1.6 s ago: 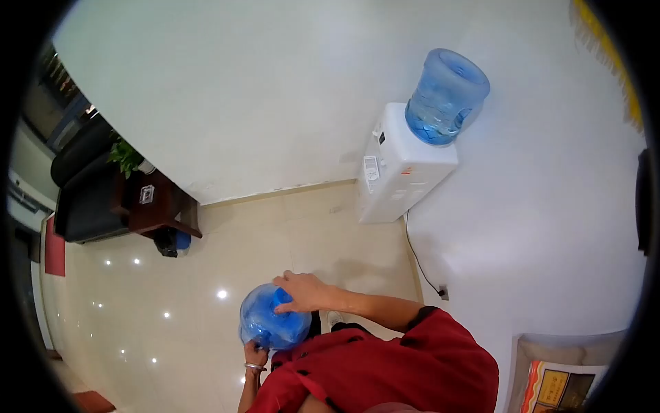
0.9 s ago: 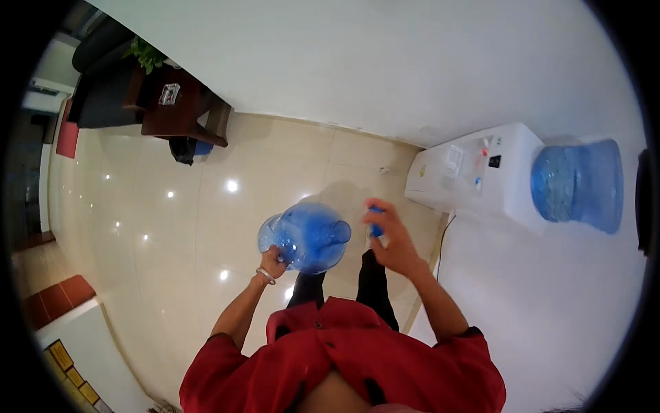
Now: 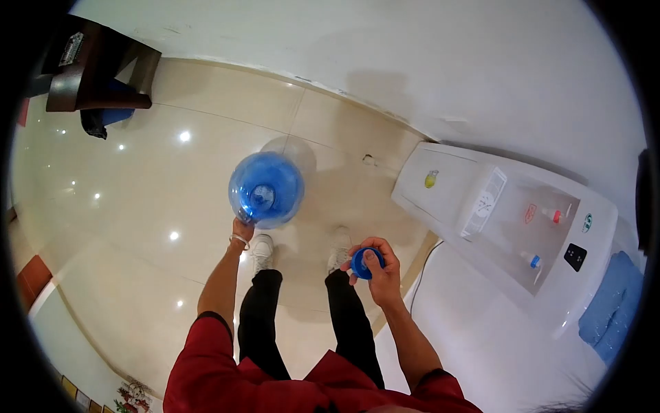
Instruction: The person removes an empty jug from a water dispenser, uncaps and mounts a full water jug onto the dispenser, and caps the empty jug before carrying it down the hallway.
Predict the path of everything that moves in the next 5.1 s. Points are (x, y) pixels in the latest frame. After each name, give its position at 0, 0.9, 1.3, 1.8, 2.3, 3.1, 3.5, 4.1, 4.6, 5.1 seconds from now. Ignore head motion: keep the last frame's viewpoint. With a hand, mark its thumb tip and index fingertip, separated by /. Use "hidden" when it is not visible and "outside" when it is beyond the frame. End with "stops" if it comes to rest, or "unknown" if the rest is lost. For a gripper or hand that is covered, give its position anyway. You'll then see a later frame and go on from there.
blue translucent water jug: (266, 190) (255, 221) stops
blue translucent water jug: (613, 308) (613, 308) (613, 308) (613, 308) (613, 308) (613, 308) hidden hidden (552, 411) outside
blue plastic jug cap: (367, 263) outside outside hidden hidden (547, 372) (564, 357) (571, 369) (557, 403) (589, 350)

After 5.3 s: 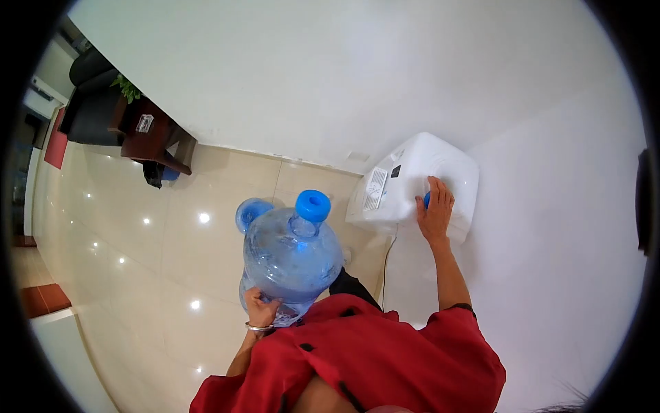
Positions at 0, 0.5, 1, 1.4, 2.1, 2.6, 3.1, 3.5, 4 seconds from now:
blue translucent water jug: (291, 261) (262, 270) (252, 289) (242, 300) (238, 296) (233, 286) (234, 293) (227, 299) (224, 272)
blue plastic jug cap: (312, 205) (297, 217) (281, 234) (268, 259) (271, 255) (259, 241) (263, 239) (250, 249) (232, 220)
left hand: (281, 296)/(276, 291) (264, 300)/(262, 295) (268, 306)/(265, 301) (262, 316)/(259, 305) (257, 313)/(255, 305) (255, 310)/(252, 305) (258, 309)/(254, 298) (254, 312)/(250, 303) (244, 294)/(241, 293)
right hand: (424, 199)/(432, 180) (414, 193)/(428, 173) (268, 245)/(283, 225) (274, 278)/(257, 253) (278, 267)/(257, 251) (273, 252)/(249, 235) (281, 241)/(257, 246) (262, 256)/(240, 250) (236, 222)/(228, 210)

